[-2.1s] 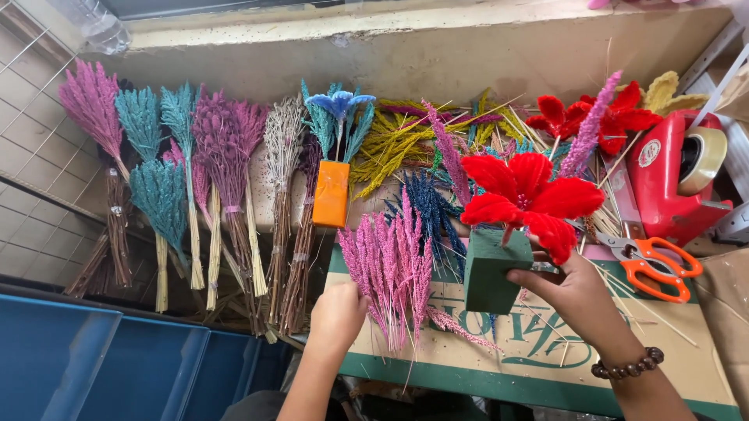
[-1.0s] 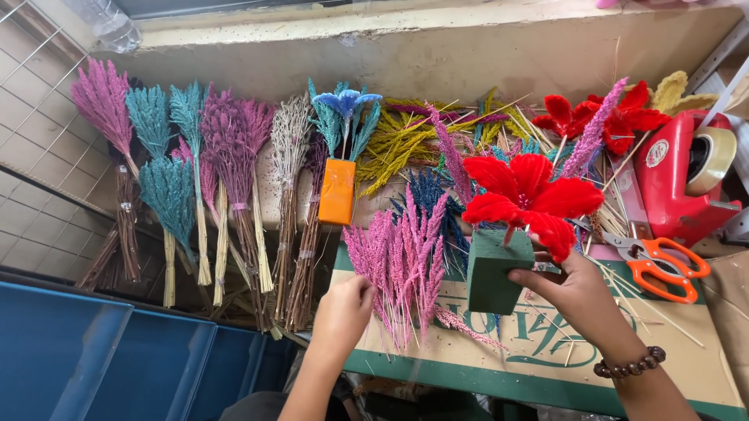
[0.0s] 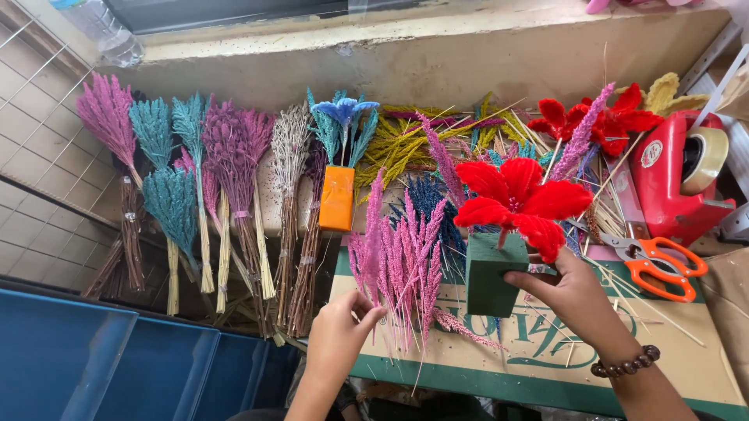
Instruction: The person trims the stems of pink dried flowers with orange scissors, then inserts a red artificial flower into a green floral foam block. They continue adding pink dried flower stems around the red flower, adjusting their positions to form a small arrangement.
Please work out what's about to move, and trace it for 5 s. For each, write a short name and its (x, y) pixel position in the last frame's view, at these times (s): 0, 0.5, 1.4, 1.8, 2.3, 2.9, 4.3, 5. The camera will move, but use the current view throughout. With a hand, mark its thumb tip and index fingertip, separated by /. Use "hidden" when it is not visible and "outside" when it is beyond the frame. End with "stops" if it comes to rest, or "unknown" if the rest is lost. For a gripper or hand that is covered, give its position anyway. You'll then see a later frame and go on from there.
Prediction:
green foam block with red flower: (495, 275) (498, 274) (490, 329) (488, 330) (489, 330) (486, 332) (476, 324) (476, 322)
pink dried flower stem: (373, 228) (434, 230) (461, 130) (461, 130) (466, 128) (476, 126) (481, 150) (457, 152)
left hand: (385, 310)/(370, 320) (414, 288)/(416, 288) (465, 251)/(474, 250) (465, 254)/(473, 244) (466, 253)/(472, 245) (470, 256)/(477, 245) (465, 263)/(462, 265) (463, 256)/(461, 257)
right hand: (510, 276)/(523, 249) (515, 278)/(521, 240) (514, 321)/(512, 289) (511, 321)/(505, 286) (513, 322)/(503, 289) (508, 323)/(501, 287) (500, 317)/(498, 302) (497, 310)/(489, 296)

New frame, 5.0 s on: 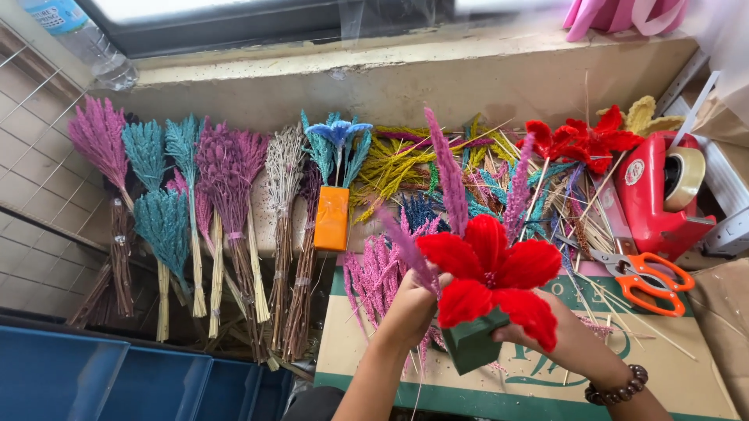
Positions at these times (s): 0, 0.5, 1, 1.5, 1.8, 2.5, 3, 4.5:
green foam block with red flower: (473, 340) (473, 344) (476, 343) (474, 346) (472, 341) (483, 292) (431, 251) (374, 228)
pink dried flower stem: (449, 173) (446, 173) (445, 181) (446, 187) (456, 184) (491, 141) (406, 111) (284, 98)
left hand: (458, 274)/(455, 276) (443, 267)/(446, 266) (440, 265)/(453, 266) (435, 260)/(458, 262) (431, 252)/(460, 254) (488, 307)/(465, 262) (439, 267)/(418, 233) (384, 235)/(356, 213)
right hand: (493, 329)/(484, 313) (494, 330)/(493, 309) (499, 330)/(498, 314) (501, 328)/(497, 324) (492, 330)/(491, 316) (496, 293)/(492, 276) (475, 312)/(474, 289) (402, 295)/(415, 296)

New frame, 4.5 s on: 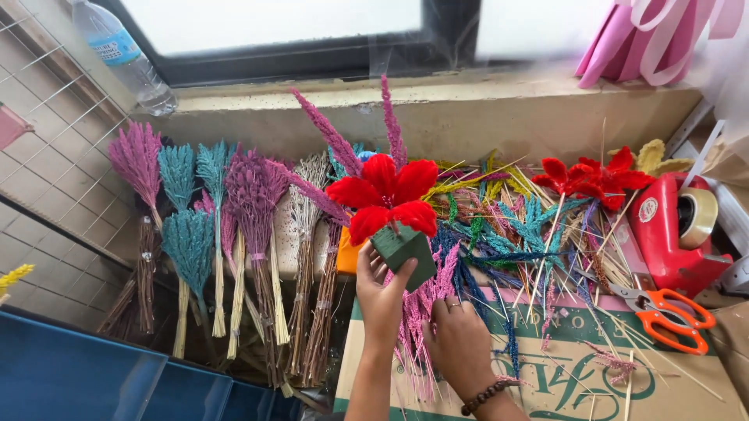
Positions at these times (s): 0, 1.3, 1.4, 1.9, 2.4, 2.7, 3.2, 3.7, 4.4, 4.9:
green foam block with red flower: (404, 254) (515, 324) (516, 324) (518, 327) (513, 325) (517, 326) (517, 329) (517, 331) (519, 333) (524, 337)
pink dried flower stem: (328, 131) (511, 172) (514, 174) (512, 175) (505, 173) (510, 171) (507, 177) (507, 178) (506, 177) (520, 179)
pink dried flower stem: (446, 271) (689, 182) (708, 193) (684, 186) (677, 213) (673, 205) (699, 201) (704, 195) (729, 194) (695, 183)
left hand: (415, 261)/(386, 239) (517, 331)/(488, 280) (518, 332)/(489, 280) (518, 334)/(490, 283) (513, 331)/(485, 283) (516, 330)/(491, 283) (515, 333)/(490, 286) (516, 332)/(495, 287) (517, 330)/(497, 288) (521, 335)/(504, 291)
right hand: (423, 322)/(436, 323) (580, 281)/(579, 276) (583, 281)/(582, 275) (579, 282)/(578, 282) (556, 291)/(554, 295) (560, 288)/(554, 288) (576, 285)/(574, 283) (587, 279)/(583, 275) (599, 276)/(593, 268) (585, 281)/(579, 282)

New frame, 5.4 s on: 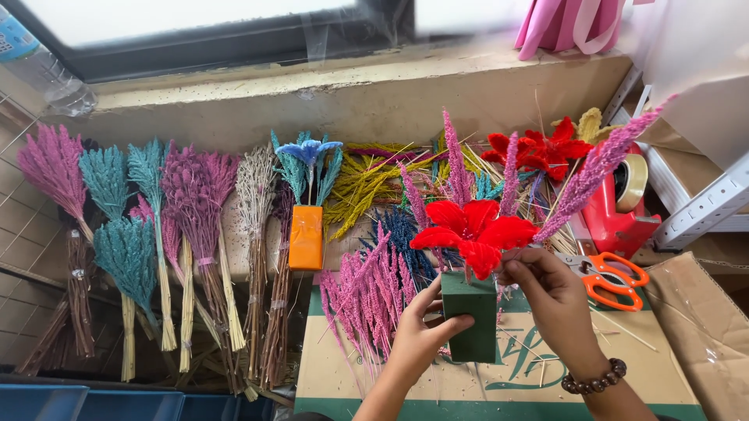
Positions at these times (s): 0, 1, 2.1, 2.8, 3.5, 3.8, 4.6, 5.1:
green foam block with red flower: (470, 317) (466, 311) (462, 306) (496, 280) (496, 283) (496, 293) (477, 319) (476, 321)
pink dried flower stem: (455, 158) (453, 158) (456, 152) (531, 119) (528, 116) (511, 122) (462, 150) (456, 151)
pink dried flower stem: (599, 166) (575, 209) (571, 217) (638, 201) (634, 198) (633, 194) (597, 203) (594, 207)
pink dried flower stem: hidden hidden hidden hidden (380, 291) (420, 230) (363, 167) (385, 165)
left hand: (467, 315)/(451, 272) (465, 314)/(443, 268) (461, 310)/(437, 264) (367, 297)/(363, 302) (374, 346)/(372, 354) (402, 321)/(411, 317) (429, 263)/(438, 250) (434, 269)/(441, 256)
right hand: (513, 267)/(506, 263) (503, 274)/(496, 272) (491, 276)/(493, 270) (510, 279)/(508, 251) (512, 278)/(507, 255) (511, 289)/(506, 255) (491, 314)/(482, 281) (487, 319)/(477, 284)

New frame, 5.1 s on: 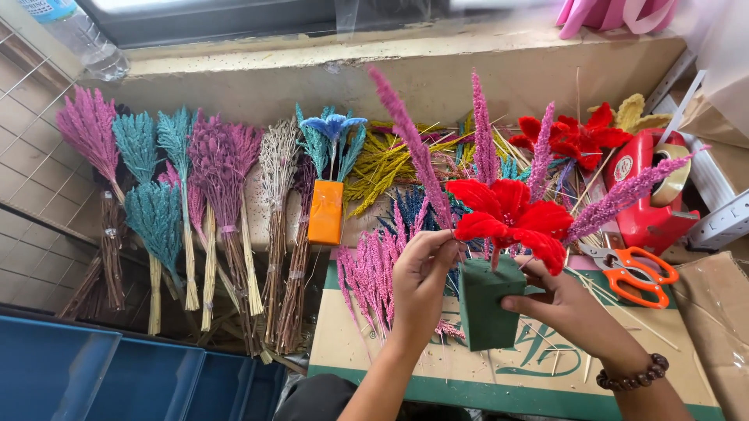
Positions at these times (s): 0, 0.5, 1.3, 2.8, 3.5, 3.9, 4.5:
pink dried flower stem: (483, 129) (493, 119) (483, 124) (469, 136) (463, 139) (474, 134) (480, 132)
pink dried flower stem: (626, 194) (649, 195) (634, 196) (599, 200) (597, 203) (608, 206) (613, 205)
pink dried flower stem: (410, 138) (437, 162) (420, 192) (368, 202) (379, 192) (421, 204) (434, 223)
left hand: (452, 247)/(460, 235) (473, 260)/(479, 252) (468, 268)/(468, 265) (438, 272)/(445, 252) (441, 271)/(447, 248) (456, 283)/(462, 264) (459, 281)/(461, 275)
right hand: (502, 301)/(494, 267) (514, 298)/(510, 256) (507, 299)/(501, 262) (487, 299)/(491, 280) (487, 304)/(489, 283) (491, 301)/(489, 276) (493, 300)/(484, 275)

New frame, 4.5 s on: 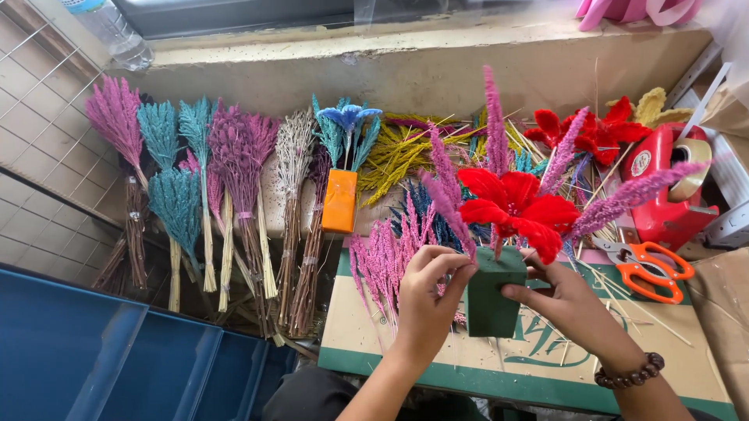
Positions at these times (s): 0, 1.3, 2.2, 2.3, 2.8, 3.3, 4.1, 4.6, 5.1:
green foam block with red flower: (495, 291) (495, 284) (478, 293) (474, 299) (478, 321) (481, 321) (483, 323) (479, 300) (484, 280)
pink dried flower stem: (495, 123) (505, 113) (484, 131) (475, 137) (455, 148) (453, 126) (457, 146) (471, 143) (478, 118)
pink dried flower stem: (628, 196) (632, 180) (590, 193) (577, 195) (560, 202) (561, 205) (565, 205) (583, 183) (595, 170)
pink dried flower stem: (447, 210) (439, 182) (417, 191) (409, 197) (388, 213) (390, 214) (389, 217) (399, 207) (443, 176)
pink dried flower stem: hidden (373, 264) (360, 139) (497, 224) (483, 224) (458, 182) (517, 179) (556, 218) (661, 156)
left hand: (471, 268)/(473, 262) (396, 317)/(379, 323) (429, 279)/(428, 272) (458, 284)/(459, 274) (486, 275)/(491, 263) (489, 274)/(493, 260) (493, 279)/(495, 268) (480, 288)/(463, 277) (491, 283)/(471, 257)
right hand: (503, 289)/(495, 265) (506, 280)/(506, 254) (487, 289)/(495, 258) (479, 293)/(483, 266) (476, 298)/(470, 272) (477, 299)/(472, 270) (481, 301)/(474, 283) (482, 296)/(482, 266) (548, 250)/(550, 234)

